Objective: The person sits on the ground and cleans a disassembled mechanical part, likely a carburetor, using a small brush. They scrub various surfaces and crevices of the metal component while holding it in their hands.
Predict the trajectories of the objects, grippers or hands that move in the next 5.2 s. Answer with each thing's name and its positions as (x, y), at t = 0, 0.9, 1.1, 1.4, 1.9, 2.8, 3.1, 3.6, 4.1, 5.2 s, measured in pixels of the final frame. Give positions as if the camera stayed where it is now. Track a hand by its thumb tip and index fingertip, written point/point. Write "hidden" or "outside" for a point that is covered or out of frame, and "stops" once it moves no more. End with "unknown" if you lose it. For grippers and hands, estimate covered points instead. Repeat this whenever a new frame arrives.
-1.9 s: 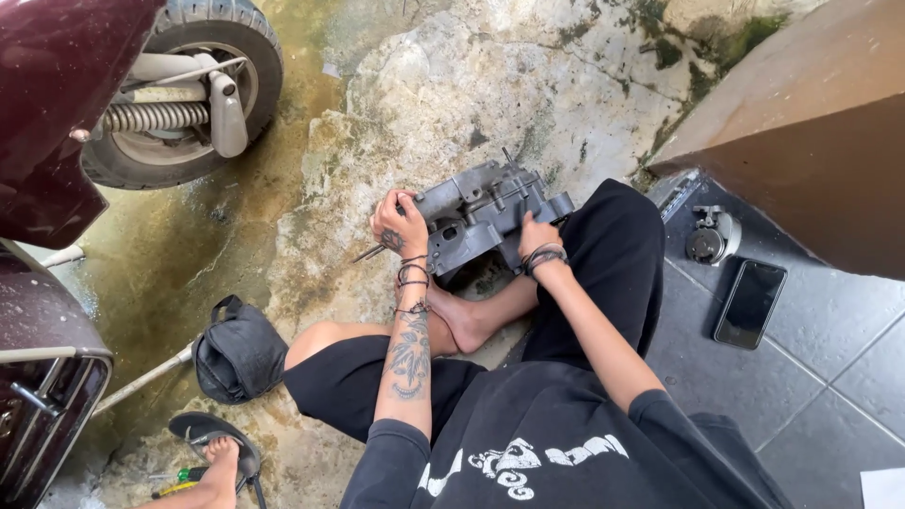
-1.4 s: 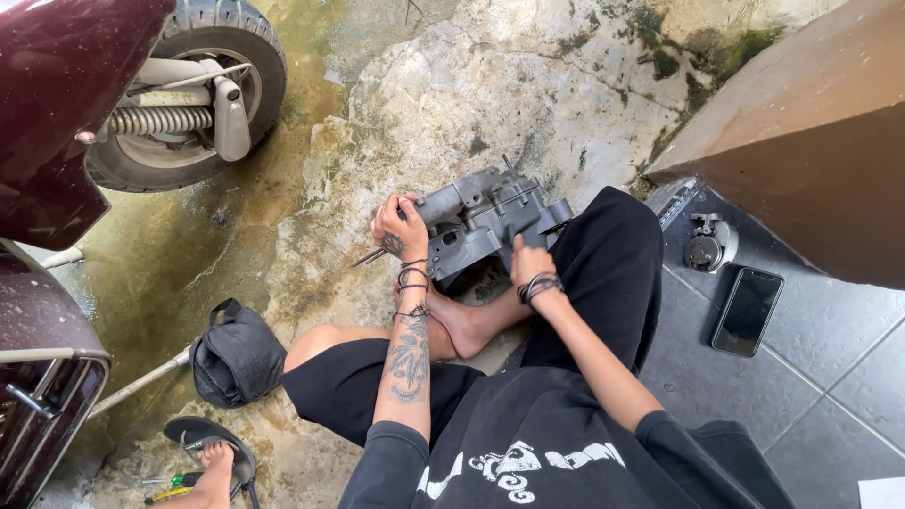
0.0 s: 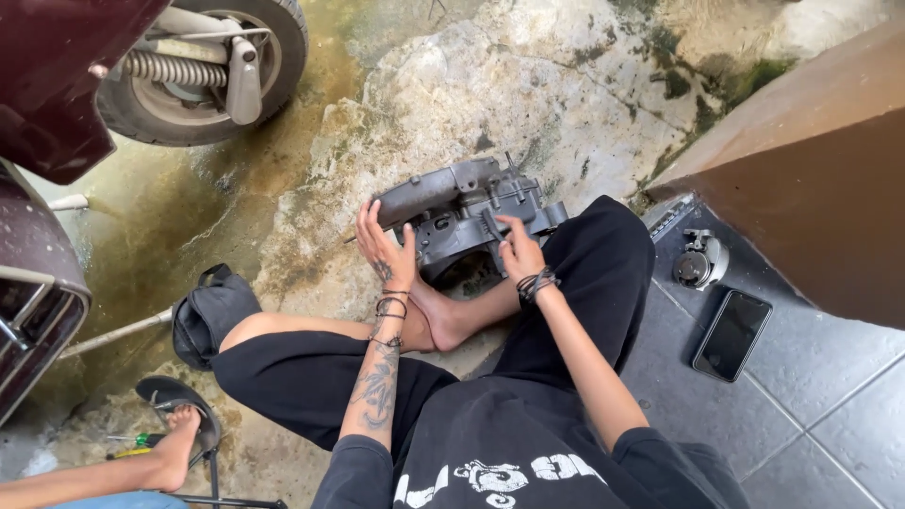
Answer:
small black brush: (496, 225) (492, 227) (489, 225) (472, 247) (451, 246) (419, 259) (424, 262) (409, 258) (457, 256) (469, 250)
left hand: (406, 227)/(377, 201) (424, 239)/(390, 226) (426, 238)/(391, 226) (425, 248)/(387, 239) (420, 254)/(415, 248) (379, 249)/(374, 242) (367, 257)/(363, 248) (403, 244)/(403, 247) (452, 259)/(443, 251) (458, 251)/(449, 242)
right hand: (505, 243)/(497, 217) (506, 240)/(490, 222) (504, 239)/(489, 221) (494, 262)/(475, 248) (474, 255)/(457, 248) (440, 271)/(425, 262) (447, 276)/(429, 264) (424, 270)/(407, 251) (470, 271)/(458, 248) (482, 264)/(468, 246)

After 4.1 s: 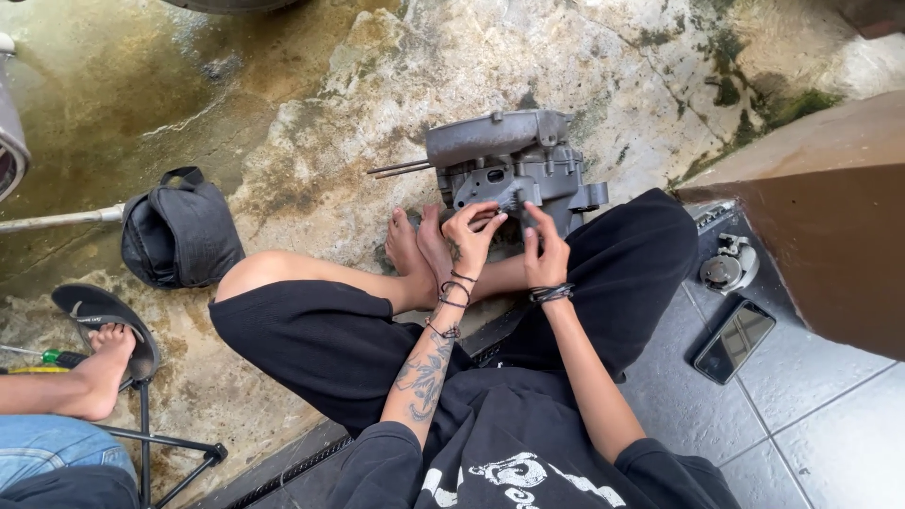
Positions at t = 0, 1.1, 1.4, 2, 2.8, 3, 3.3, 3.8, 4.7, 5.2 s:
small black brush: (522, 208) (527, 205) (532, 204) (523, 198) (525, 208) (524, 219) (531, 205) (523, 207) (527, 203) (567, 205)
left hand: (506, 211)/(498, 201) (516, 204)/(509, 192) (515, 203)/(508, 198) (515, 203)/(509, 200) (514, 204)/(509, 199) (512, 204)/(507, 199) (513, 203)/(509, 199) (515, 201)/(510, 200) (506, 198)/(507, 190) (457, 211)/(458, 193)
right hand: (531, 227)/(526, 198) (537, 224)/(528, 201) (543, 223)/(536, 200) (533, 221)/(525, 197) (534, 229)/(528, 207) (534, 241)/(526, 219) (539, 223)/(533, 203) (537, 224)/(526, 204) (538, 225)/(530, 203) (572, 221)/(573, 198)

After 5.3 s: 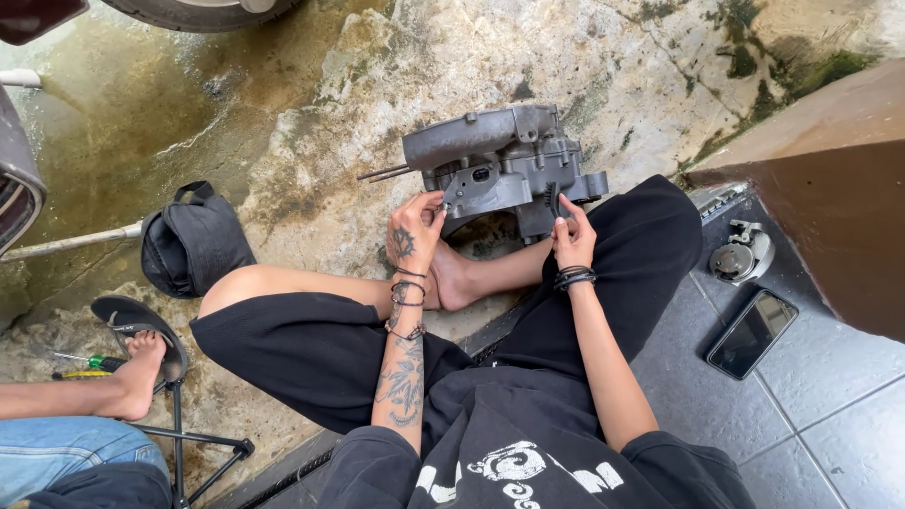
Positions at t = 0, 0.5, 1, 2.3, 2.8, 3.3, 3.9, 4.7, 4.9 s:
small black brush: (556, 199) (493, 207) (476, 193) (551, 162) (550, 183) (549, 203) (545, 224) (532, 202) (530, 191)
left hand: (443, 212)/(443, 195) (427, 120)/(420, 107) (453, 130)/(453, 118) (451, 130)/(449, 122) stops
right hand: (562, 217)/(562, 193) (504, 222)/(494, 199) (497, 212)/(482, 198) (496, 197)/(487, 202) (491, 216)/(486, 224) (513, 194)/(527, 195) (525, 214)/(534, 211) (532, 214)/(530, 191) (531, 203)/(529, 183)

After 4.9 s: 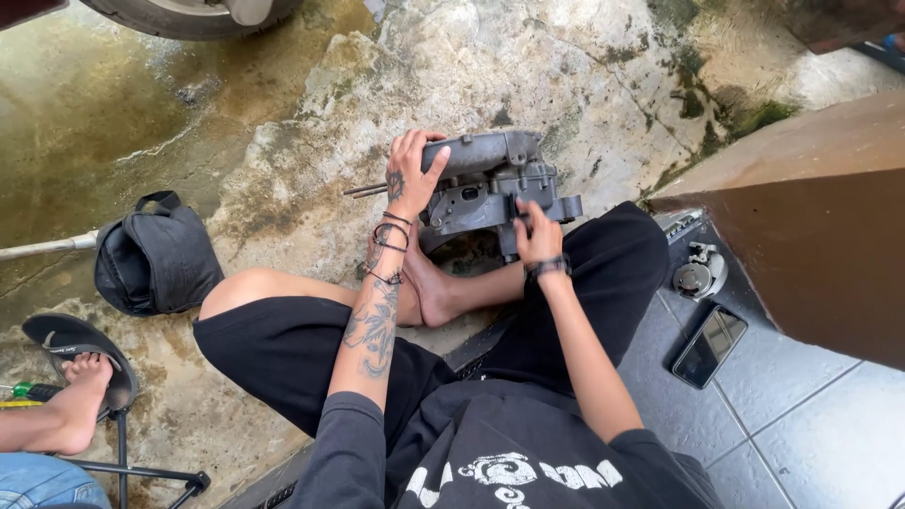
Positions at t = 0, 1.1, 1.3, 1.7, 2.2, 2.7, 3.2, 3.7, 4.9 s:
small black brush: (516, 209) (513, 196) (510, 227) (501, 213) (497, 219) (497, 232) (472, 221) (561, 205) (515, 198)
right hand: (517, 220)/(515, 201) (516, 209)/(512, 189) (514, 244)/(510, 223) (505, 230)/(501, 210) (498, 239)/(495, 217) (497, 246)/(493, 225) (480, 240)/(470, 218) (529, 202)/(536, 195) (438, 233)/(456, 212)

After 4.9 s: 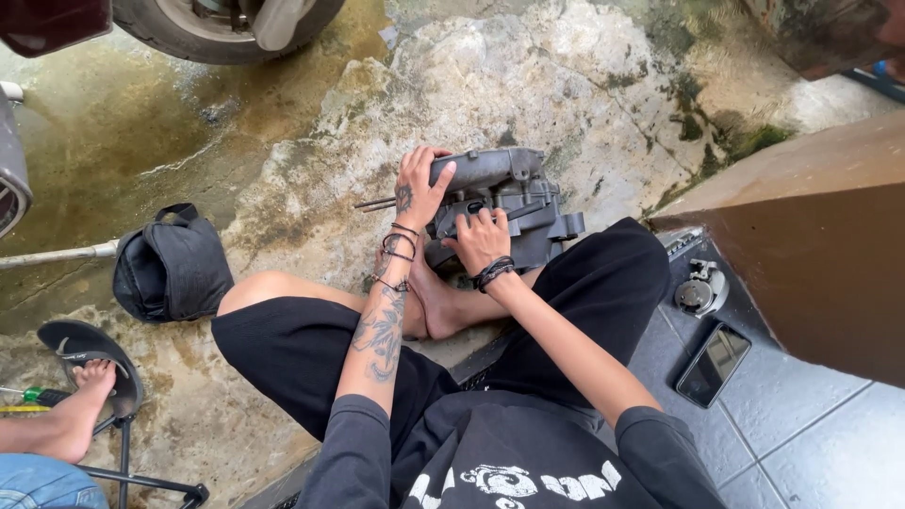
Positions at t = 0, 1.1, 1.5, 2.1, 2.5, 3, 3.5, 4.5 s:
small black brush: (520, 212) (551, 211) (542, 220) (550, 207) (528, 226) (529, 216) (536, 232) (533, 228)
right hand: (445, 244)/(463, 224) (521, 207)/(523, 204) (514, 212)/(517, 207) (518, 207)/(521, 201) (530, 233)/(535, 232) (525, 228)/(528, 211) (534, 239)/(531, 225) (531, 234)/(532, 223)

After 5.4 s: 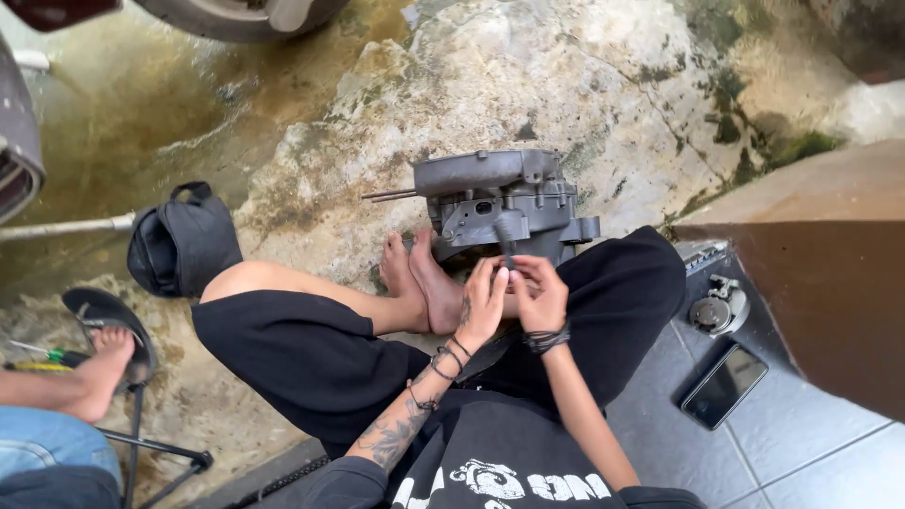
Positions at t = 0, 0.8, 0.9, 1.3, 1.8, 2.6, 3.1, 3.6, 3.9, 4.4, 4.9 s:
small black brush: (506, 252) (438, 213) (435, 223) (429, 231) (402, 227) (437, 222) (428, 230) (427, 219) (392, 234) (431, 224) (436, 223)
left hand: (501, 266)/(509, 261) (436, 222)/(430, 219) (434, 233)/(428, 230) (422, 242)/(417, 242) (438, 221)/(431, 226) (427, 234)/(420, 233) (427, 225)/(417, 229) (423, 222)/(412, 227) (423, 225)/(417, 229) (433, 225)/(420, 225) (427, 235)/(418, 238)
right hand: (516, 273)/(516, 256) (527, 271)/(520, 260) (525, 271)/(518, 261) (522, 271)/(515, 262) (523, 274)/(514, 264) (513, 277)/(512, 255) (497, 297)/(497, 246) (500, 296)/(500, 246) (503, 292)/(506, 247) (503, 292)/(505, 256) (504, 290)/(503, 263)

